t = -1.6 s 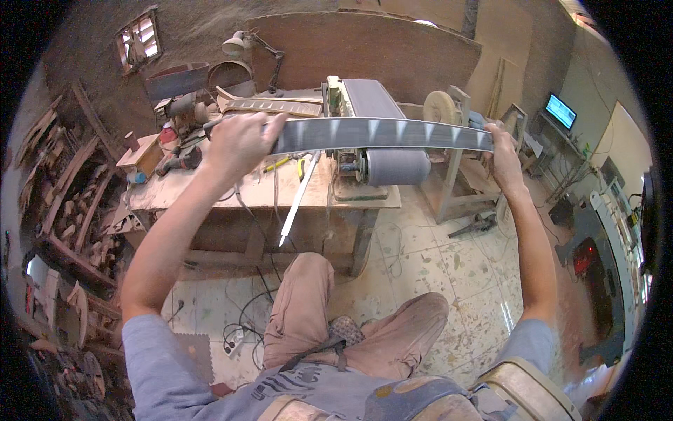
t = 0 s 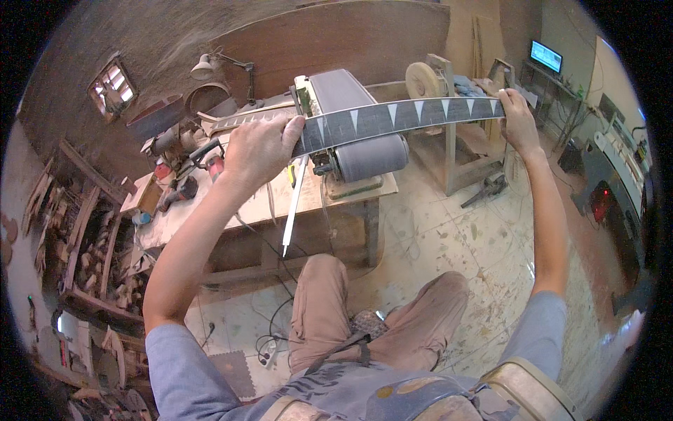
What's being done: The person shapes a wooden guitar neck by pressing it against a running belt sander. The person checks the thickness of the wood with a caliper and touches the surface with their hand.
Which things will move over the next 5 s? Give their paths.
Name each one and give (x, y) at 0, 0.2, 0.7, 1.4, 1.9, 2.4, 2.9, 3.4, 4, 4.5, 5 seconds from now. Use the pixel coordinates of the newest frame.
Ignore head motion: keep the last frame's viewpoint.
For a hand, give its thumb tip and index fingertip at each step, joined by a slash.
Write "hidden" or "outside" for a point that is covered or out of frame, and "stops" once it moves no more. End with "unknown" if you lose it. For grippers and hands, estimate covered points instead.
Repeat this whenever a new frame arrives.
guitar neck with dark fretboard and white triangular inlays: (397, 116) (388, 127) (399, 115) (384, 117) (365, 131) (347, 126) (339, 125) (331, 138) (324, 144) (312, 136) (328, 142)
left hand: (302, 121)/(288, 128) (292, 150)/(298, 137) (305, 121)/(278, 122) (280, 140)/(276, 137) (231, 165)/(232, 183) (204, 171)/(199, 174) (192, 159)/(185, 177) (179, 179)/(179, 200) (184, 182)/(186, 202) (173, 165)/(166, 181) (212, 165)/(208, 182)
right hand: (508, 111)/(499, 93) (510, 119)/(494, 103) (508, 115)/(506, 92) (499, 114)/(487, 95) (471, 133)/(461, 121) (450, 124)/(438, 105) (424, 126)/(415, 97) (412, 127)/(417, 130) (409, 128)/(410, 130) (409, 135)/(404, 99) (449, 129)/(435, 109)

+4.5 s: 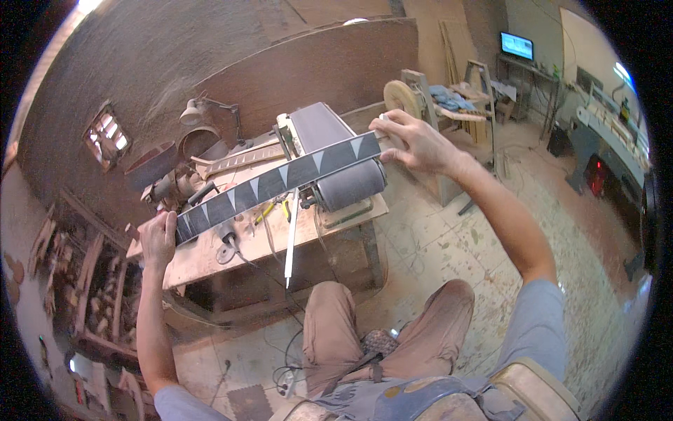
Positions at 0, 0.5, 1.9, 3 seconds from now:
guitar neck with dark fretboard and white triangular inlays: (297, 173) (312, 177) (387, 153) (302, 151)
left hand: (173, 211)/(168, 226) (209, 209)/(207, 225) (293, 223)/(298, 225) (202, 133)/(226, 123)
right hand: (386, 157)/(376, 124) (423, 145)/(409, 127) (497, 95)/(496, 92) (405, 177)/(396, 149)

